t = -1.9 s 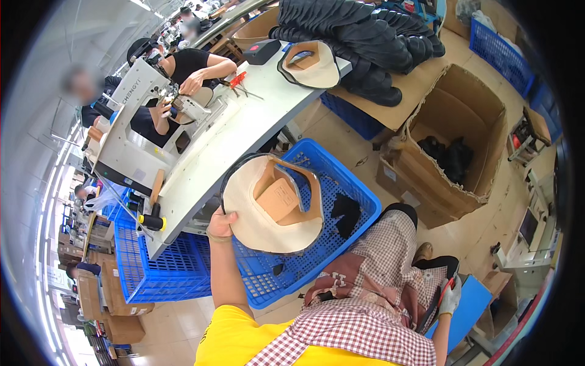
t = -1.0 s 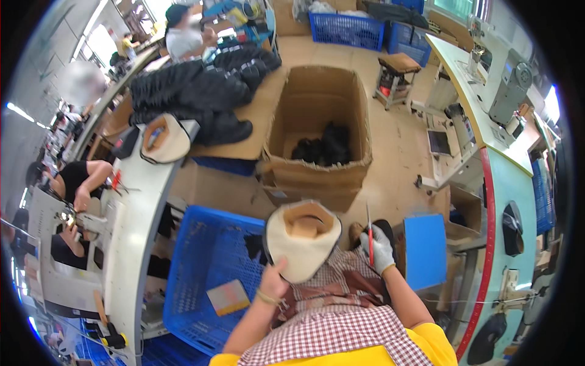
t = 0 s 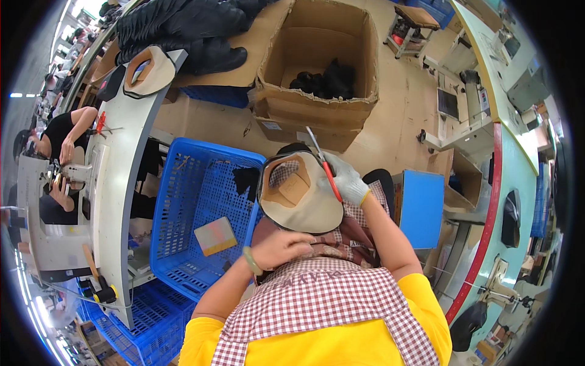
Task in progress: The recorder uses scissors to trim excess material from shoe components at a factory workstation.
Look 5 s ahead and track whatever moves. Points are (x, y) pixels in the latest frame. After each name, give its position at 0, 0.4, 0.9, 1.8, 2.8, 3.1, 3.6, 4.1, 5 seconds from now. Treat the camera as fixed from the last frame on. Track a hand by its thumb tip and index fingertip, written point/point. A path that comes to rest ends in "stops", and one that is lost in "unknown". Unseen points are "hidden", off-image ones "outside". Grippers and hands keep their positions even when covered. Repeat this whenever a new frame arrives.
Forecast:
red-handled scissors: (325, 167) (321, 154) (349, 179) (346, 146) (351, 143) (348, 143) (345, 143) (342, 145) (354, 155)
black shoe upper with cream and tan lining: (300, 192) (305, 185) (300, 171) (291, 161) (301, 175) (300, 177) (300, 174) (297, 171) (271, 154)
black shoe upper with cream and tan lining: (298, 191) (305, 184) (295, 171) stops
left hand: (308, 249)/(311, 242) (274, 163)/(270, 154) (259, 173)/(257, 171) (250, 170)/(245, 162) (254, 170)/(266, 180) (263, 183)/(267, 178) (286, 200)/(282, 196) (290, 202)/(285, 193) (264, 177)/(257, 160)
right hand: (323, 178)/(325, 154) (318, 170)/(318, 146) (338, 188)/(341, 176) (330, 146)/(335, 136) (338, 148)/(347, 132) (332, 151)/(342, 131) (331, 150)/(343, 133) (328, 144)/(334, 136) (349, 157)/(350, 140)

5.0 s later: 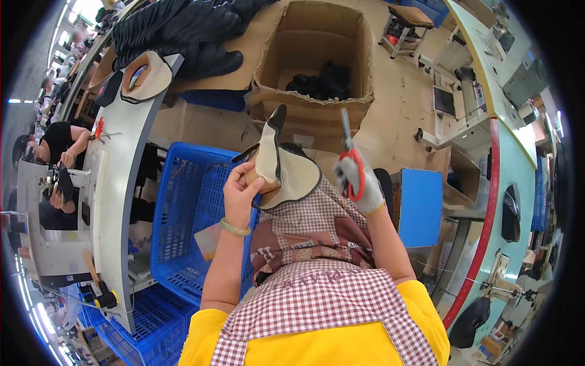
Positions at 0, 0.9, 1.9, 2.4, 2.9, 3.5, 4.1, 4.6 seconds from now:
red-handled scissors: (351, 156) (305, 207) (303, 202) (302, 203) (307, 208) (300, 208) (301, 204) (295, 207)
left hand: (262, 180)/(254, 164) (253, 176)/(252, 161) (255, 182)/(256, 176) (258, 184)/(257, 179) (263, 188)/(257, 172) (264, 188)/(256, 187) (261, 191)/(253, 200) (265, 191)/(259, 192)
right hand: (346, 159)/(346, 142) (308, 218)/(292, 196) (307, 212)/(291, 193) (307, 211)/(292, 193) (315, 208)/(295, 202) (303, 217)/(291, 197) (306, 209)/(291, 194) (297, 217)/(282, 195)

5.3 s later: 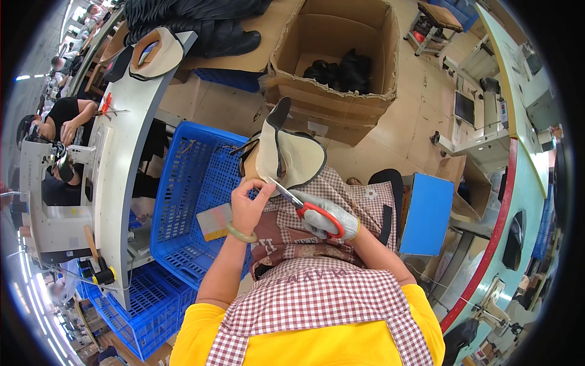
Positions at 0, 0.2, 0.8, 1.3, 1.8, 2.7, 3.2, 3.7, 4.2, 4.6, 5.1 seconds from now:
red-handled scissors: (302, 206) (301, 207) (303, 209) (310, 206) (322, 200) (323, 197) (321, 198) (311, 208) (308, 209) (305, 208) (324, 201)
black shoe upper with cream and tan lining: (266, 151) (266, 151) (268, 155) (271, 155) (280, 153) (287, 159) (286, 162) (274, 177) (276, 173) (269, 173) (267, 172)
left hand: (271, 186)/(268, 190) (270, 183)/(267, 189) (273, 189)/(273, 199) (289, 194)/(288, 204) (307, 193)/(304, 204) (312, 215)/(302, 221) (304, 228)/(292, 229) (274, 243)/(264, 243) (288, 191)/(282, 182) (287, 191)/(278, 190) (294, 192)/(292, 191)
right hand: (304, 219)/(292, 193) (303, 221)/(291, 195) (311, 213)/(292, 201) (318, 212)/(302, 199) (330, 204)/(314, 204) (333, 196)/(317, 193) (329, 195)/(314, 196) (319, 208)/(307, 210) (308, 205)/(300, 208) (305, 204)/(298, 206) (330, 202)/(320, 209)

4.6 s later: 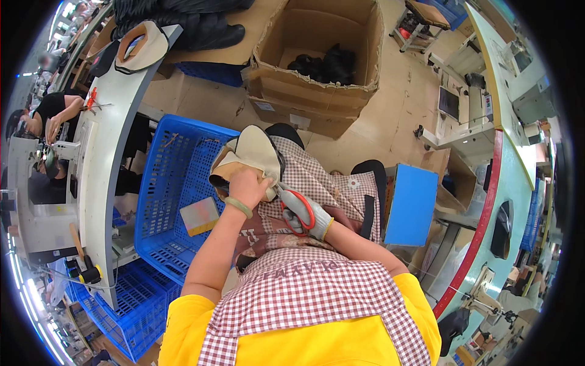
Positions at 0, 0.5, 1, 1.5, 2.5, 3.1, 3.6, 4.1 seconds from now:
red-handled scissors: (286, 199) (304, 190) (298, 182) (305, 184) (306, 179) (340, 163) (330, 160) (313, 155)
black shoe upper with cream and tan lining: (250, 165) (247, 163) (228, 176) (225, 190) (208, 185) (286, 168) (283, 176) (273, 167)
left hand: (268, 182)/(260, 181) (274, 182)/(272, 182) (253, 174)/(245, 171) (202, 195)/(202, 194) (203, 189)/(202, 185) (310, 201)/(310, 180) (260, 170)/(253, 158) (258, 177)/(259, 169)
right hand: (286, 194)/(279, 197) (310, 190)/(301, 198) (302, 172)/(298, 184) (313, 174)/(305, 187) (311, 169)/(305, 181) (320, 172)/(329, 158) (316, 173)/(330, 139) (302, 166)/(315, 143)

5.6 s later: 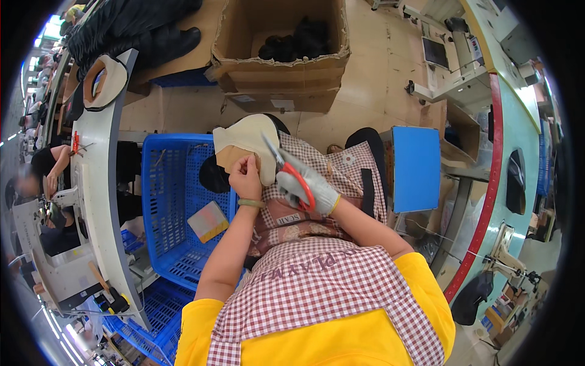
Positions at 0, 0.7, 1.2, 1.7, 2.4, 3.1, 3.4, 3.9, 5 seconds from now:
red-handled scissors: (284, 167) (286, 172) (286, 186) (287, 184) (285, 178) (281, 177) (290, 175) stops
black shoe upper with cream and tan lining: (248, 148) (250, 148) (248, 149) (248, 149) (249, 148) (247, 149) (252, 149) (260, 146) (259, 149)
right hand: (282, 177)/(278, 155) (285, 176)/(280, 179) (291, 182)/(288, 198) (292, 174)/(286, 188) (288, 169)/(287, 188) (282, 172)/(283, 183) (294, 172)/(292, 184) (298, 173)/(294, 187) (300, 167)/(288, 180)

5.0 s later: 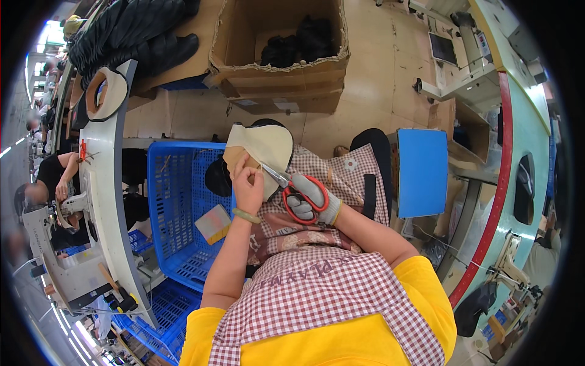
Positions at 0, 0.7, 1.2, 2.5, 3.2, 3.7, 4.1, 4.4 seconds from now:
red-handled scissors: (288, 184) (285, 177) (283, 173) (285, 180) (285, 178) (284, 175) (283, 171) (281, 166)
left hand: (259, 172)/(258, 175) (259, 179)/(257, 182) (255, 182)/(253, 183) (253, 160)/(254, 164) (257, 162)/(256, 166) (256, 163)/(256, 167) stops
right hand: (298, 175)/(286, 188) (292, 168)/(286, 182) (288, 163)/(284, 180) (293, 172)/(290, 188) (294, 168)/(287, 182) (291, 166)/(287, 181) (289, 163)/(287, 177) (289, 160)/(286, 173)

